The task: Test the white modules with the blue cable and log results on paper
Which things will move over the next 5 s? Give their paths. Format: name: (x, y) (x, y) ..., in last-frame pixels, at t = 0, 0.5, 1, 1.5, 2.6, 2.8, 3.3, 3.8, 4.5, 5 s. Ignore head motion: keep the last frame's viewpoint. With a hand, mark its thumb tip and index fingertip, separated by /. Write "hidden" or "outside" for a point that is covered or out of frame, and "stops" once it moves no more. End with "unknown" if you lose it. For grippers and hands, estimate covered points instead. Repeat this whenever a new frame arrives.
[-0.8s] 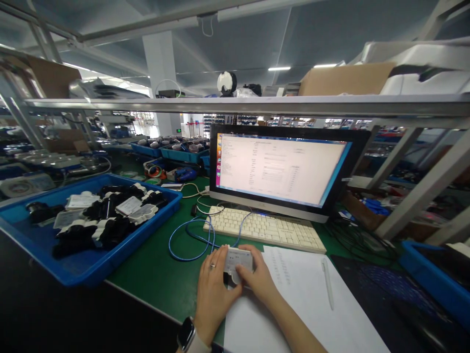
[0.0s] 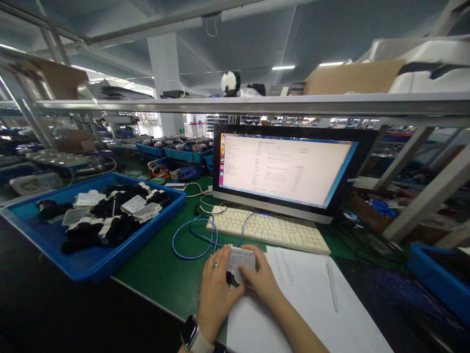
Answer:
left hand: (234, 276)/(230, 248) (235, 276)/(230, 248) (234, 276)/(229, 247) (235, 276)/(229, 248) (234, 275)/(229, 247) (235, 277)/(230, 247) (235, 275)/(230, 247) (234, 275)/(229, 247) (207, 252)/(202, 250) (214, 253)/(214, 243)
right hand: (243, 266)/(242, 251) (243, 266)/(242, 251) (243, 267)/(242, 251) (242, 265)/(241, 251) (243, 266)/(242, 250) (243, 266)/(242, 250) (243, 265)/(242, 251) (243, 267)/(242, 251) (249, 257)/(242, 250) (248, 256)/(241, 250)

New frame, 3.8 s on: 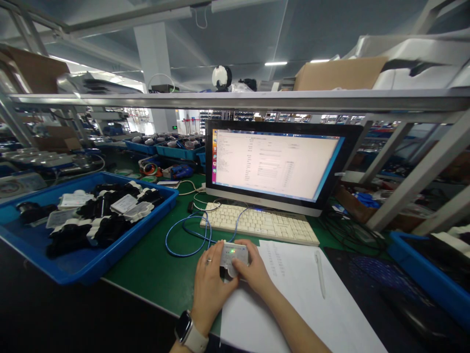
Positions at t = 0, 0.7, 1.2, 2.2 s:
blue cable with probe: (188, 235) (189, 236) (191, 227) (198, 218)
left hand: (228, 270)/(223, 243) (201, 248)/(196, 247) (207, 249)/(207, 239) (227, 249)/(227, 240)
right hand: (237, 261)/(235, 246) (242, 251)/(235, 245) stops

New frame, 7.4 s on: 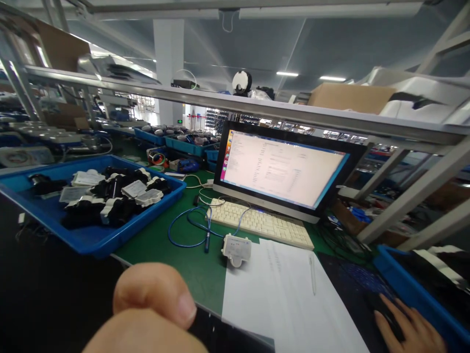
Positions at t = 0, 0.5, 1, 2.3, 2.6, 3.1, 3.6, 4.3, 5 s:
white pen: (312, 274) (311, 277) (304, 261) (302, 279) (302, 278) (302, 279) (307, 278) (309, 278) (310, 275)

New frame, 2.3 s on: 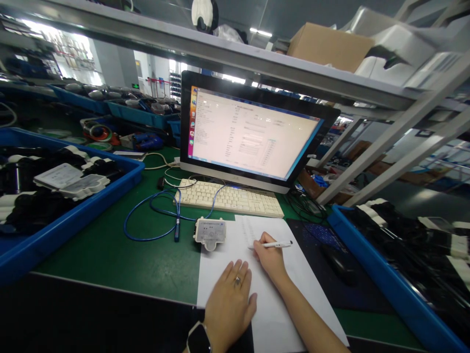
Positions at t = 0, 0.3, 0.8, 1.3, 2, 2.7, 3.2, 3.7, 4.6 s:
left hand: (255, 293)/(252, 271) (255, 293)/(253, 272) (255, 294)/(252, 272) (254, 286)/(249, 272) (253, 279)/(250, 273) (271, 298)/(265, 270) (271, 297)/(265, 270) unknown
right hand: (255, 242)/(261, 251) (256, 243)/(262, 251) (257, 242)/(262, 251) (257, 236)/(259, 236) (263, 235)/(263, 237) (263, 237)/(267, 243) (263, 243)/(269, 250) stops

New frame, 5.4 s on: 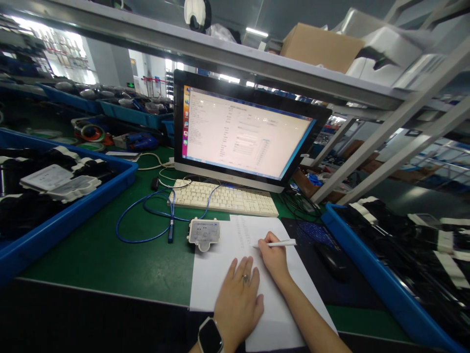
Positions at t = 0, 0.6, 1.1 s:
white pen: (276, 244) (274, 243) (298, 237)
left hand: (264, 296)/(258, 270) (263, 295)/(259, 270) (221, 264)/(229, 245)
right hand: (262, 241)/(267, 249) (259, 242)/(266, 250) (282, 234)/(287, 238)

